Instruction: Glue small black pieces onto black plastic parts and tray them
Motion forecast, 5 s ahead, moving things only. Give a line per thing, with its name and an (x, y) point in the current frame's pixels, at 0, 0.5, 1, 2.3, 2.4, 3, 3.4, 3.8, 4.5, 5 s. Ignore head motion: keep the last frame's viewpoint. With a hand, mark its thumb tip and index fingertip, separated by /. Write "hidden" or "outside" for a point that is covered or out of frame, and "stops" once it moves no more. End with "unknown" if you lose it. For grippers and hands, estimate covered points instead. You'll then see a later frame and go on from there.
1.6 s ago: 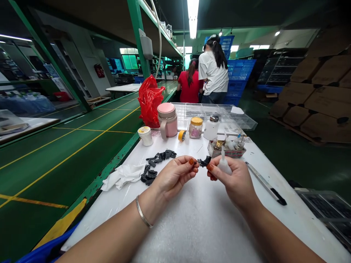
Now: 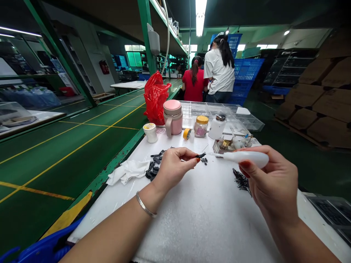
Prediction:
white glue bottle: (246, 158) (237, 160) (235, 160) (236, 161) (236, 161) (237, 160) (236, 161) (236, 161) (236, 161) (246, 154)
right hand: (236, 159)/(241, 153) (229, 160)/(231, 156) (227, 160)/(230, 158) (227, 161)/(231, 159) (227, 161)/(231, 158) (228, 160)/(232, 158) (227, 161)/(230, 158) (228, 161)/(230, 158) (228, 161)/(230, 159) (246, 152)/(242, 152)

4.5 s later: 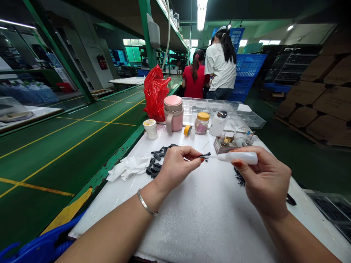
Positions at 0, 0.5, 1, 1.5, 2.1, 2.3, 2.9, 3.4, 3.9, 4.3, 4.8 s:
white glue bottle: (240, 157) (250, 150) (230, 161) (231, 163) (239, 161) (237, 162) (239, 167) (235, 171) (241, 166) (241, 164) (244, 162)
curved black plastic part: (205, 155) (205, 155) (206, 155) (211, 157) (219, 154) (216, 156) (216, 159) (213, 161) (218, 157) (218, 157) (221, 156)
crumpled white tissue: (128, 167) (128, 167) (128, 167) (128, 167) (128, 167) (128, 167) (165, 171) (193, 182) (145, 146) (144, 161) (130, 163)
left hand: (204, 160)/(204, 158) (204, 159)/(203, 159) (207, 160)/(204, 162) (211, 164)/(209, 163) (198, 174)/(199, 175) (150, 151)/(154, 148) (173, 156)/(164, 158) (207, 166)/(203, 167) (149, 141)/(150, 140) (151, 152)/(153, 147) (194, 188)/(200, 195)
right hand: (231, 157)/(233, 155) (250, 149)/(245, 148) (212, 163)/(215, 161) (210, 162)/(213, 170) (219, 157)/(221, 165) (217, 162)/(220, 167) (216, 164)/(218, 171) (215, 166)/(218, 174) (220, 162)/(223, 172) (220, 162)/(223, 170) (222, 161)/(226, 169)

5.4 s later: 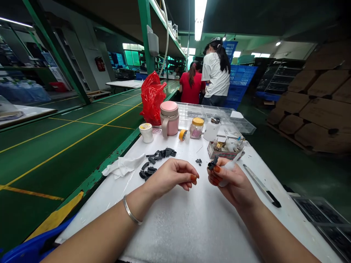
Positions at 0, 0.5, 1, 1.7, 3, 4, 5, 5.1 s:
white glue bottle: (228, 168) (226, 175) (224, 179) (224, 184) (221, 185) stops
curved black plastic part: (213, 164) (203, 169) (201, 170) (200, 175) stops
left hand: (199, 178)/(199, 178) (191, 169)/(189, 168) (192, 168)/(191, 167) (192, 170)/(184, 170) (194, 174)/(190, 176) (194, 173)/(190, 176) (195, 173)/(191, 175) (196, 173)/(192, 174)
right hand: (213, 168)/(216, 173) (204, 172)/(208, 183) (204, 174)/(205, 184) (203, 178)/(204, 189) (202, 180)/(203, 188) (204, 181)/(203, 189) stops

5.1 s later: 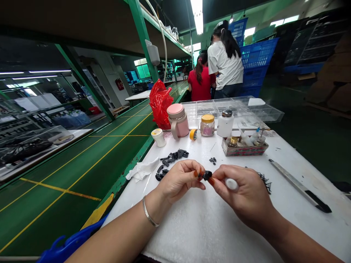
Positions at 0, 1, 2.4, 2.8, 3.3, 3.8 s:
white glue bottle: (231, 184) (232, 178) (233, 180) (237, 172) stops
curved black plastic part: (207, 175) (207, 172) (208, 174) (212, 166) stops
left hand: (203, 173)/(200, 175) (202, 171)/(201, 174) (206, 172)/(204, 173) (201, 163)/(203, 164) (208, 173)/(208, 165) (207, 173)/(209, 166)
right hand: (215, 181)/(215, 189) (212, 173)/(209, 176) (212, 175)/(210, 178) (212, 170)/(214, 173) (212, 167)/(214, 168) (212, 166)/(215, 169)

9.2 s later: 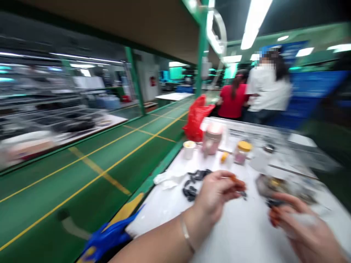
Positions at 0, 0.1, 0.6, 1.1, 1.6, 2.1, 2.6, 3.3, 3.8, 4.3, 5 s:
white glue bottle: hidden (304, 218) (302, 220) (299, 220) (299, 221) (300, 220) (297, 221) (289, 226) (280, 222) (279, 229) (277, 225)
curved black plastic part: hidden (275, 202) (272, 203) (270, 204) (270, 204) (271, 203) (269, 204) (262, 210) (257, 205) (257, 208) (256, 205)
left hand: (241, 180)/(236, 179) (241, 180)/(235, 178) (240, 186)/(236, 186) (251, 198)/(241, 191) (252, 201)/(239, 192) (252, 202)/(243, 197) (261, 210)/(253, 194) (264, 217)/(264, 213) (259, 209)/(253, 200) (260, 212)/(250, 199) (260, 213)/(252, 197)

